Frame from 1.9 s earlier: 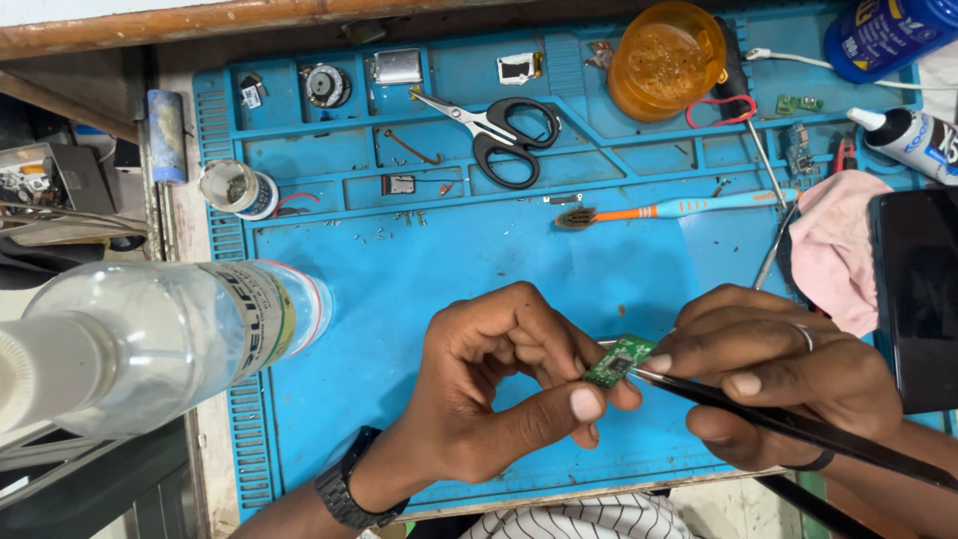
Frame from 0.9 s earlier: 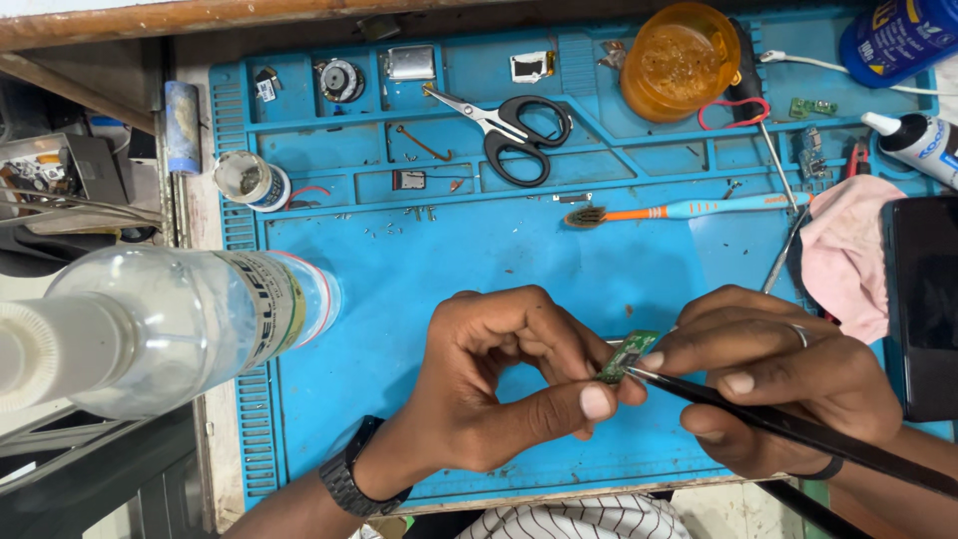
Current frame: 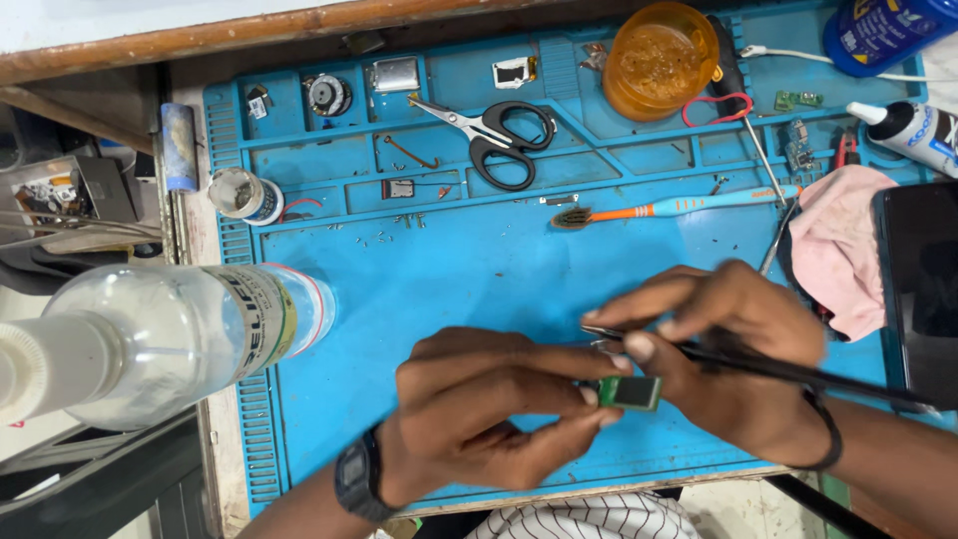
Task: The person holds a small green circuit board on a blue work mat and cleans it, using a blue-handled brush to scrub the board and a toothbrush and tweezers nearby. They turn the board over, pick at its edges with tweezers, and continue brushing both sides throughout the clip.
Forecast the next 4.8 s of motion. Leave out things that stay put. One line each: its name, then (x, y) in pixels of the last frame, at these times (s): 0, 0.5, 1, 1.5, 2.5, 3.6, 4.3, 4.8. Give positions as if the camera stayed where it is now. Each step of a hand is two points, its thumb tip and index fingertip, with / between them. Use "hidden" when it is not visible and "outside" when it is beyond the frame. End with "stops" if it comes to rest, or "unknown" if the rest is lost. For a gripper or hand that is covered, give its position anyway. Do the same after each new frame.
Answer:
small green USB circuit board: (620, 392) (602, 331) (610, 343) (614, 350) (615, 359) (616, 336) (623, 350) (624, 342)
black tweezers: (771, 368) (784, 408) (778, 402) (776, 404) (768, 431) (758, 408) (771, 413) (769, 401)
left hand: (609, 413)/(575, 406) (580, 365)/(580, 311) (588, 373)/(590, 322) (592, 377)/(591, 329) (590, 389)/(587, 350) (589, 355)/(589, 330) (596, 367)/(597, 341) (593, 368)/(590, 342)
right hand: (636, 339)/(674, 321) (695, 393)/(734, 354) (695, 390)/(723, 352) (703, 408)/(719, 361) (673, 425)/(693, 385) (648, 373)/(701, 355) (661, 383)/(710, 359) (673, 395)/(699, 363)

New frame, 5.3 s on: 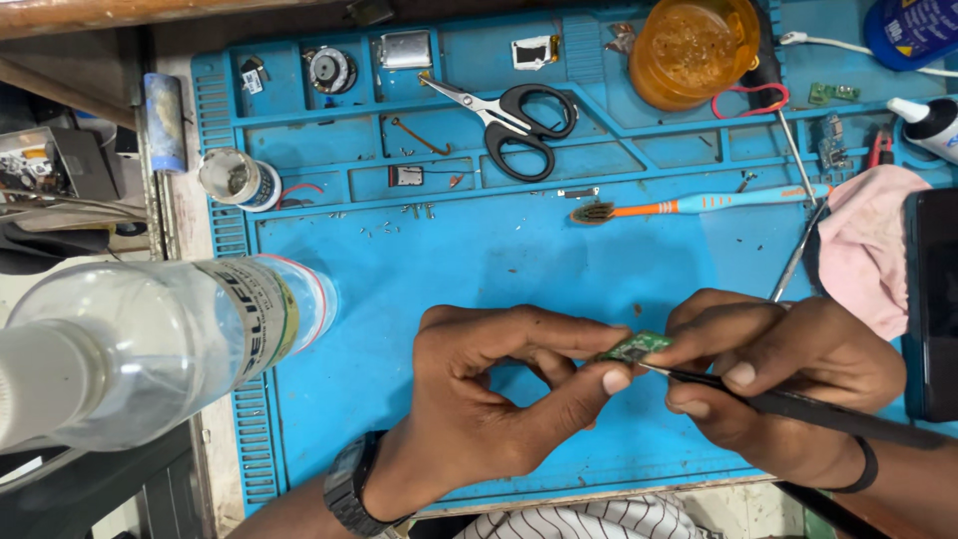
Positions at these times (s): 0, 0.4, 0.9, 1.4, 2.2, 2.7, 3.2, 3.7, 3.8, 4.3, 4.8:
small green USB circuit board: (633, 350) (632, 355) (649, 347) (638, 351) (641, 362) (633, 391) (635, 398) stops
black tweezers: (796, 407) (796, 405) (804, 422) (806, 427) (808, 432) (804, 441) (801, 444) (800, 452) stops
left hand: (616, 376)/(614, 344) (617, 385)/(610, 344) (623, 375)/(623, 348) (625, 381)/(621, 338) (630, 403)/(634, 335) (658, 464)/(653, 335) (670, 470)/(655, 331) stops
right hand: (690, 390)/(743, 367) (689, 390)/(738, 364) (684, 382)/(741, 361) (697, 400)/(757, 370) (699, 403)/(758, 377) (695, 414)/(752, 394) (705, 434)/(752, 404) (701, 455)/(757, 414) (705, 463)/(753, 415) (701, 460)/(746, 417) (698, 461)/(743, 417)

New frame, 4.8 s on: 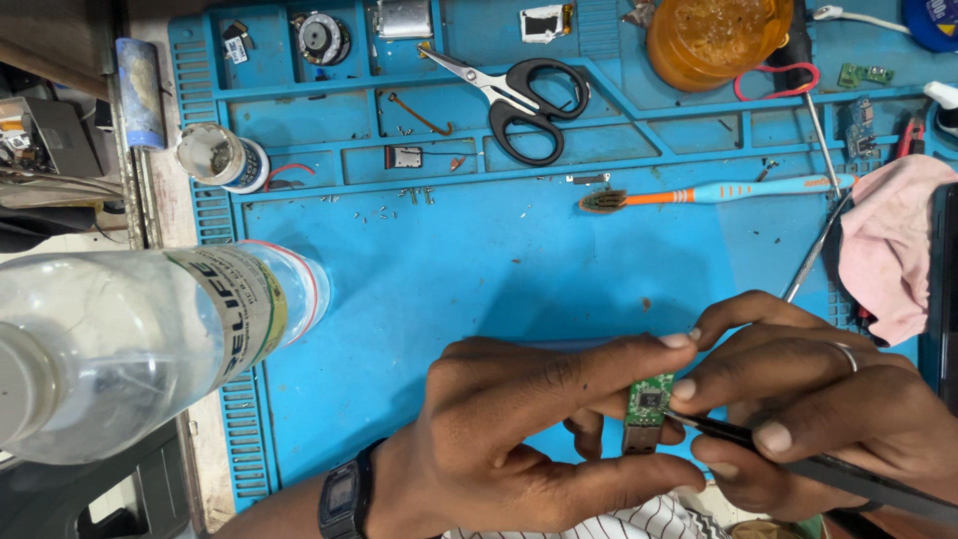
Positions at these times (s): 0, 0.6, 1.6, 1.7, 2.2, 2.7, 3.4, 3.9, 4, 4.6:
black tweezers: (823, 469) (823, 461) (822, 456) (819, 462) (811, 461) (813, 472) (814, 485) (817, 493) (817, 490) (823, 499)
left hand: (686, 483)/(680, 336) (689, 502)/(670, 321) (684, 484)/(667, 307) (678, 475)/(661, 311) (652, 440)/(650, 326) (667, 473)/(656, 340) (677, 474)/(673, 342) (678, 477)/(677, 344) (667, 473)/(672, 348) (683, 504)/(685, 342)
right hand: (710, 470)/(768, 431) (711, 448)/(771, 419) (720, 455)/(781, 413) (715, 458)/(768, 419) (702, 442)/(748, 415) (706, 455)/(747, 429) (690, 452)/(760, 426) (692, 462)/(772, 443) (693, 460)/(766, 445) (712, 476)/(779, 457)

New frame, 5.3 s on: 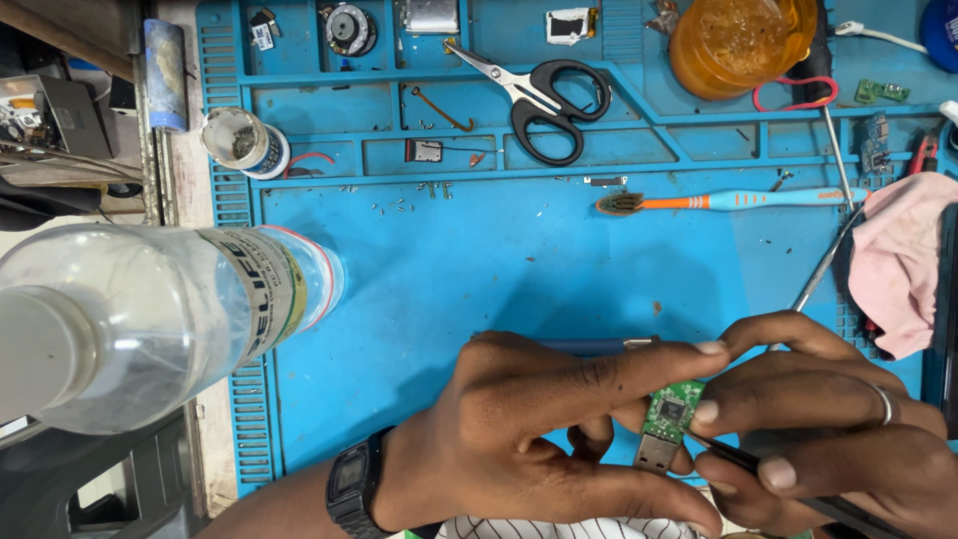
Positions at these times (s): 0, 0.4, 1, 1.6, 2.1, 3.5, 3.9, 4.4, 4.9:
small green USB circuit board: (668, 424) (670, 429) (675, 428) (661, 446) (657, 450) (667, 428) (665, 425) (670, 428) (629, 371)
black tweezers: (823, 506) (826, 506) (850, 507) (842, 478) (835, 479) (831, 480) (831, 480) (839, 481) (820, 423)
left hand: (692, 527)/(699, 349) (699, 524)/(702, 355) (705, 512)/(702, 361) (699, 511)/(710, 369) (695, 513)/(715, 375) outside/(707, 350) (695, 530)/(707, 351) (697, 535)/(703, 355) (671, 482)/(649, 306)
right hand: (715, 479)/(786, 458) (714, 488)/(789, 464) (735, 486)/(810, 459) (762, 475)/(796, 445) (761, 477)/(796, 450) (754, 477)/(802, 434) (751, 474)/(804, 436) (755, 480)/(804, 439) (737, 399)/(760, 378)

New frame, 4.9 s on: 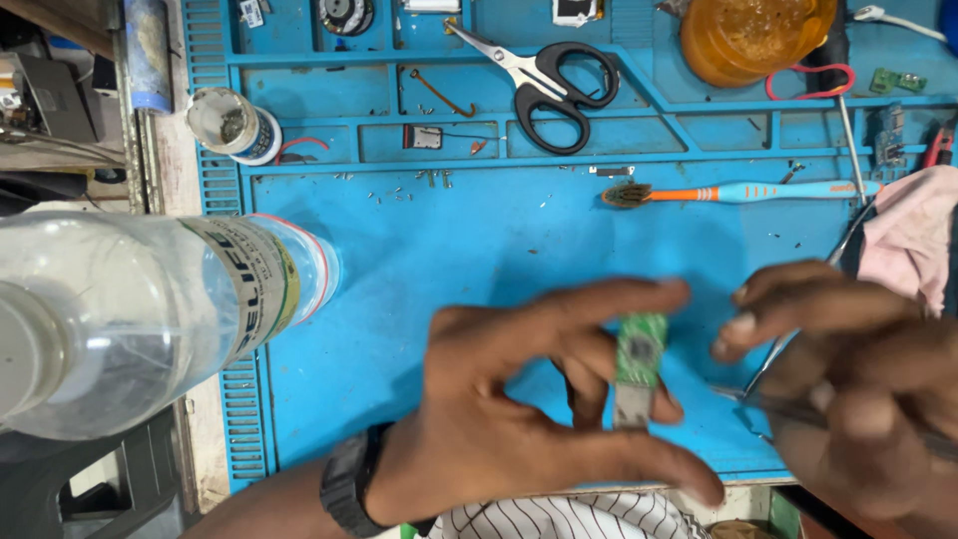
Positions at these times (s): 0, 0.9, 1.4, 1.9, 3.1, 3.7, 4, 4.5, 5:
small green USB circuit board: (638, 368) (622, 318) (666, 407) (651, 406) (603, 361) (600, 358) (586, 367) (578, 352) (585, 337)
black tweezers: (846, 427) (662, 316) (600, 279) stops
blue-handled brush: hidden hidden (648, 271) (873, 277) (765, 377) (731, 349) (696, 363) (627, 408) (634, 397)
left hand: (680, 484)/(658, 301) (661, 400)/(646, 259) (606, 409)/(681, 379) (643, 426)/(683, 381) (570, 416)/(590, 340) (584, 383)/(605, 332) (581, 395)/(560, 323) (565, 375)/(525, 331) (545, 321)/(530, 324)
right hand: (744, 397)/(770, 376) (615, 345)/(595, 306) (648, 296)/(632, 244) (750, 254)/(758, 227) (640, 383)/(639, 356) (655, 356)/(672, 350) (625, 355)/(640, 341) (582, 347)/(591, 333) (595, 343)/(605, 322)

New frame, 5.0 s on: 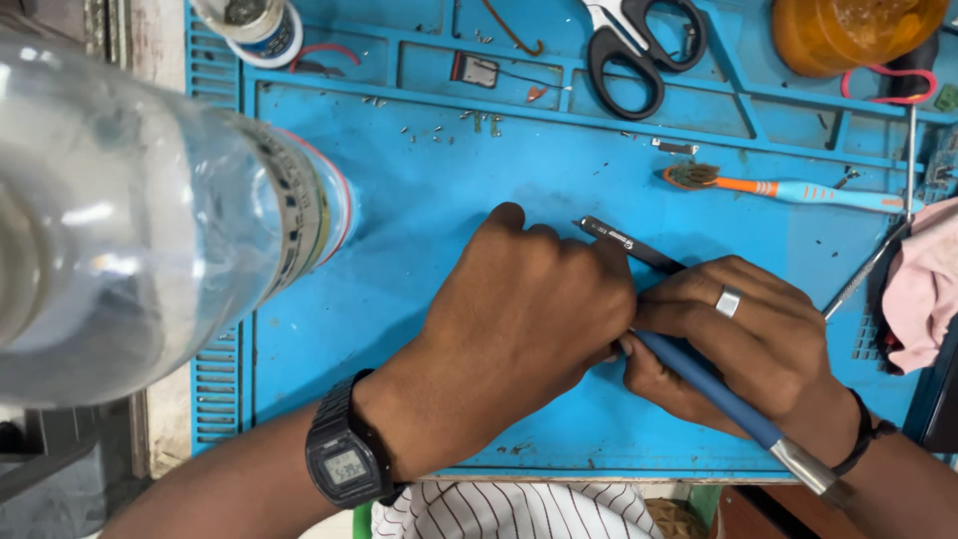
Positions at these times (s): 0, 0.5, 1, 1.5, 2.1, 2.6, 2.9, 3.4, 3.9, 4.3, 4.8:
small green USB circuit board: (620, 327) (634, 312) (641, 304) (635, 306) hidden hidden hidden hidden hidden hidden hidden
blue-handled brush: (733, 409) (769, 415) (793, 382) (801, 323) (769, 360) (764, 350) (765, 350) (766, 352) (782, 338) (778, 337) (764, 334)
left hand: (574, 303)/(561, 306) (576, 283)/(571, 275) (572, 305)/(565, 315) (564, 316)/(558, 322) (568, 313)/(566, 310) (572, 319)/(561, 324) (576, 325)/(565, 326) (575, 336)/(558, 334) (583, 340)/(563, 333) (580, 343)/(559, 335) (578, 343)/(557, 339)
right hand: (626, 333)/(645, 314) (655, 328)/(663, 314) (663, 336)/(676, 309) (651, 330)/(657, 300) (628, 333)/(642, 313) (625, 335)/(642, 313) (626, 332)/(640, 312) (630, 343)/(643, 320) (633, 332)/(646, 311) (633, 336)/(642, 314) (637, 348)/(645, 327)

